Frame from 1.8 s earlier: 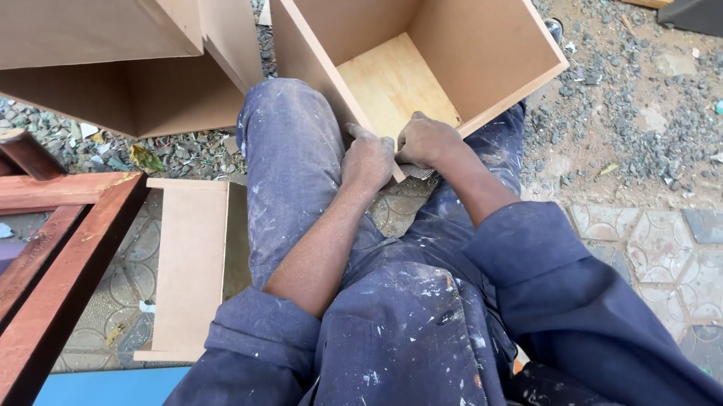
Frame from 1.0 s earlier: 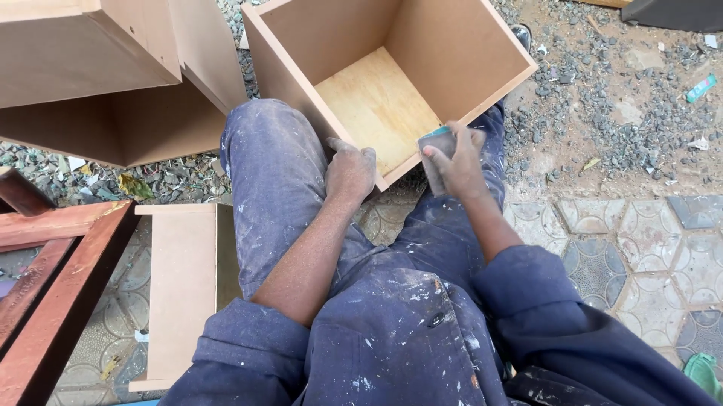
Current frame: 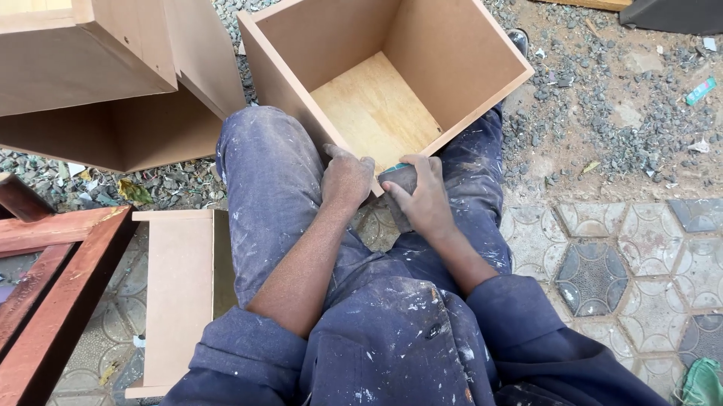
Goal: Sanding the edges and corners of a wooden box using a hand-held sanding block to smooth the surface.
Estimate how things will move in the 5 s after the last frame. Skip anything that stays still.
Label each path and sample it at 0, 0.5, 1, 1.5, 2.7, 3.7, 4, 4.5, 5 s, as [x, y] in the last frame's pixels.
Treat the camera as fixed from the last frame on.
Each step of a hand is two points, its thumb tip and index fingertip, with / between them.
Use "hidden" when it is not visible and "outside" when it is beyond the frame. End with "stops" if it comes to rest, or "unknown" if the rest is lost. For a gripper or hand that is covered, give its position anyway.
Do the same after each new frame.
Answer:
grey and teal sanding block: [399, 187] [407, 177] [429, 158] [446, 153] [398, 182] [398, 182] [416, 174] [394, 193] [398, 189]
open wooden box with pale plywood bottom: [377, 74] [378, 74] [378, 73] [378, 74] [385, 75] stops
right hand: [382, 188]/[401, 159] [389, 175]/[408, 149] [415, 149]/[432, 127] [431, 149]/[461, 115] [401, 209]/[396, 169] [401, 196]/[389, 182] [411, 176]/[414, 172] [394, 201]/[392, 191] [422, 169]/[423, 167]

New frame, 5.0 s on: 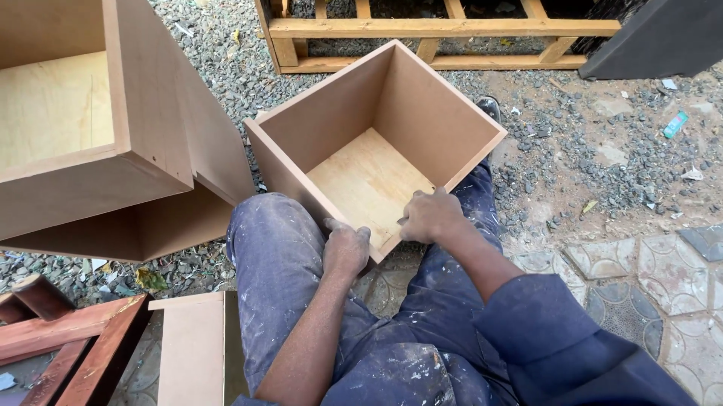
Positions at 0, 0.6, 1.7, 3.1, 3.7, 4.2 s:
grey and teal sanding block: [390, 247] [393, 242] [394, 251] [427, 206] [395, 250] [402, 236]
left hand: [366, 232]/[333, 226] [366, 231]/[332, 225] [362, 232]/[332, 224] [380, 227]/[379, 217] [370, 223]/[375, 216] [377, 225]/[381, 221]
right hand: [409, 227]/[411, 224] [407, 268]/[385, 241] [371, 244]/[403, 219] [412, 202]/[437, 186] [378, 245]/[398, 220] [390, 252]/[396, 222]

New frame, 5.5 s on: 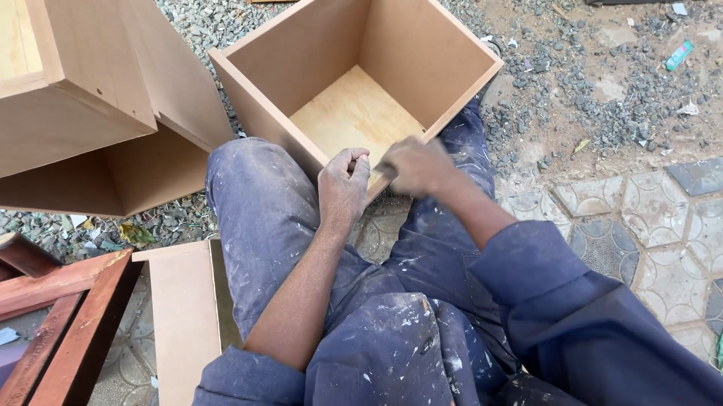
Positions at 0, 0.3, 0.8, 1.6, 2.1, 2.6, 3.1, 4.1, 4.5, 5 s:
grey and teal sanding block: [390, 171] [378, 172] [387, 184] [405, 186] [398, 190] [394, 198] [412, 175] [399, 191] [412, 179] [392, 201]
left hand: [362, 161]/[367, 156] [363, 159]/[368, 154] [371, 165]/[375, 159] [378, 188]/[376, 193] [376, 176]/[378, 172] [382, 175]/[374, 174] [380, 170]/[369, 164] [368, 180]/[375, 183] [371, 175]/[374, 173] [385, 178]/[381, 190]
right hand: [398, 177]/[391, 179] [382, 201]/[376, 198] [401, 212]/[373, 181] [401, 214]/[406, 160] [398, 215]/[392, 168] [386, 227]/[383, 179] [397, 200]/[408, 159] [375, 203]/[405, 163] [389, 183]/[422, 155] [371, 217]/[390, 176]

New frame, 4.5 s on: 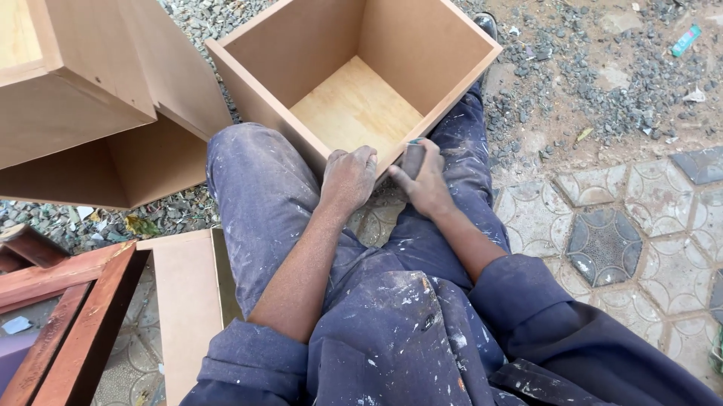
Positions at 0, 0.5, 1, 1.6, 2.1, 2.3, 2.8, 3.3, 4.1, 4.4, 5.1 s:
grey and teal sanding block: [412, 161] [393, 184] [407, 169] [406, 167] [387, 182] [425, 143] [414, 157] [424, 170] [426, 168] [426, 166] [428, 162]
left hand: [372, 158]/[375, 156] [385, 160]/[381, 173] [377, 151]/[377, 162] [346, 144]/[337, 136] [352, 164]/[336, 144] [353, 163]/[356, 161] [350, 168]/[354, 174] [363, 184]/[354, 186] [388, 181]/[393, 149] [377, 189]/[378, 166] [368, 172]/[359, 175]
right hand: [389, 165]/[421, 137] [372, 199]/[391, 159] [395, 162]/[408, 145] [387, 162]/[400, 148] [372, 185]/[382, 163] [410, 136]/[426, 120] [398, 150]/[410, 135] [413, 151]/[426, 142] [418, 151]/[425, 147] [422, 149]/[428, 144] [422, 144]/[426, 136]

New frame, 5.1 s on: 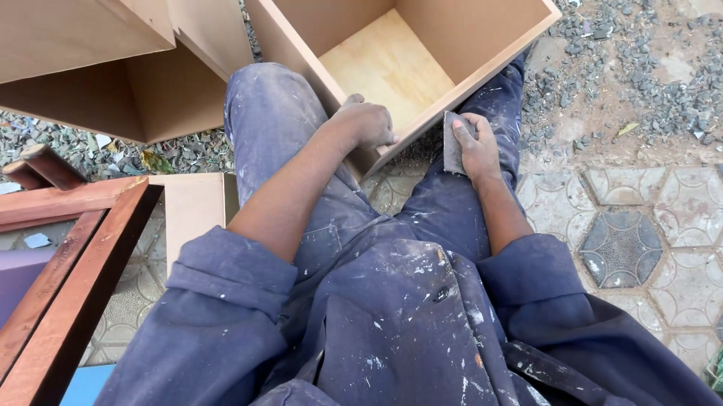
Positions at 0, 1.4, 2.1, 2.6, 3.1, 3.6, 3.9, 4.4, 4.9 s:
grey and teal sanding block: [456, 141] [431, 145] [418, 151] [409, 153] [413, 151] [433, 142] [418, 149] [429, 137] [423, 147]
left hand: [393, 140]/[384, 143] [402, 126]/[395, 136] [424, 105]/[401, 130] [416, 112]/[398, 131] [419, 110]/[404, 129] [419, 111]/[406, 126] [418, 111]/[403, 129] stops
right hand: [454, 121]/[460, 114] [413, 138]/[433, 124] [404, 144]/[419, 126] [393, 145]/[408, 126] [396, 144]/[412, 124] [416, 132]/[435, 115] [401, 141]/[417, 123] [415, 128]/[433, 110] [407, 136]/[423, 118]

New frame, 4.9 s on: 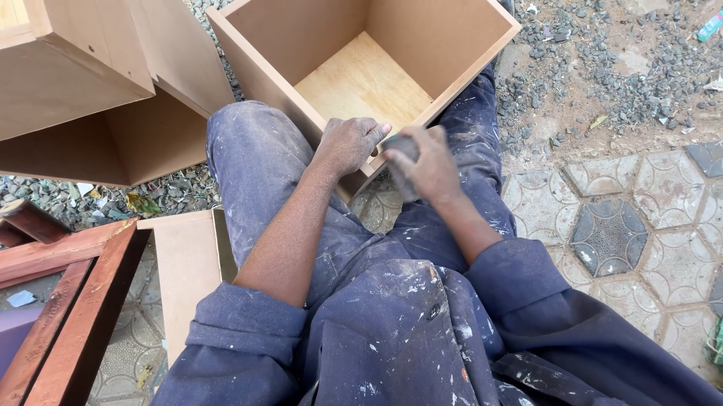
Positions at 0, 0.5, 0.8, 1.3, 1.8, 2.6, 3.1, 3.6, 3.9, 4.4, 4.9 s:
grey and teal sanding block: [401, 161] [387, 172] [403, 152] [385, 165] [373, 160] [374, 162] [378, 158] [385, 163] [371, 154] [404, 135] [411, 146]
open wooden box with pale plywood bottom: [361, 55] [355, 55] [359, 57] [357, 58] [356, 60] [354, 59] [356, 61] [354, 61] [348, 62] [353, 60] [355, 59]
left hand: [392, 126]/[377, 147] [379, 129]/[366, 148] [376, 129]/[370, 147] [369, 126]/[368, 139] [342, 126]/[350, 122] [337, 122]/[349, 121] [335, 125]/[355, 122] [337, 126]/[356, 120] [337, 123]/[353, 122] [343, 124]/[354, 126] [356, 135]/[361, 136]
right hand: [384, 153]/[398, 134] [372, 167]/[382, 146] [386, 145]/[401, 127] [368, 160]/[378, 142] [360, 161]/[367, 140] [359, 159]/[367, 141] [355, 156]/[361, 145] [366, 162]/[371, 164] [396, 182]/[364, 147] [413, 167]/[395, 131] [388, 174]/[414, 125]

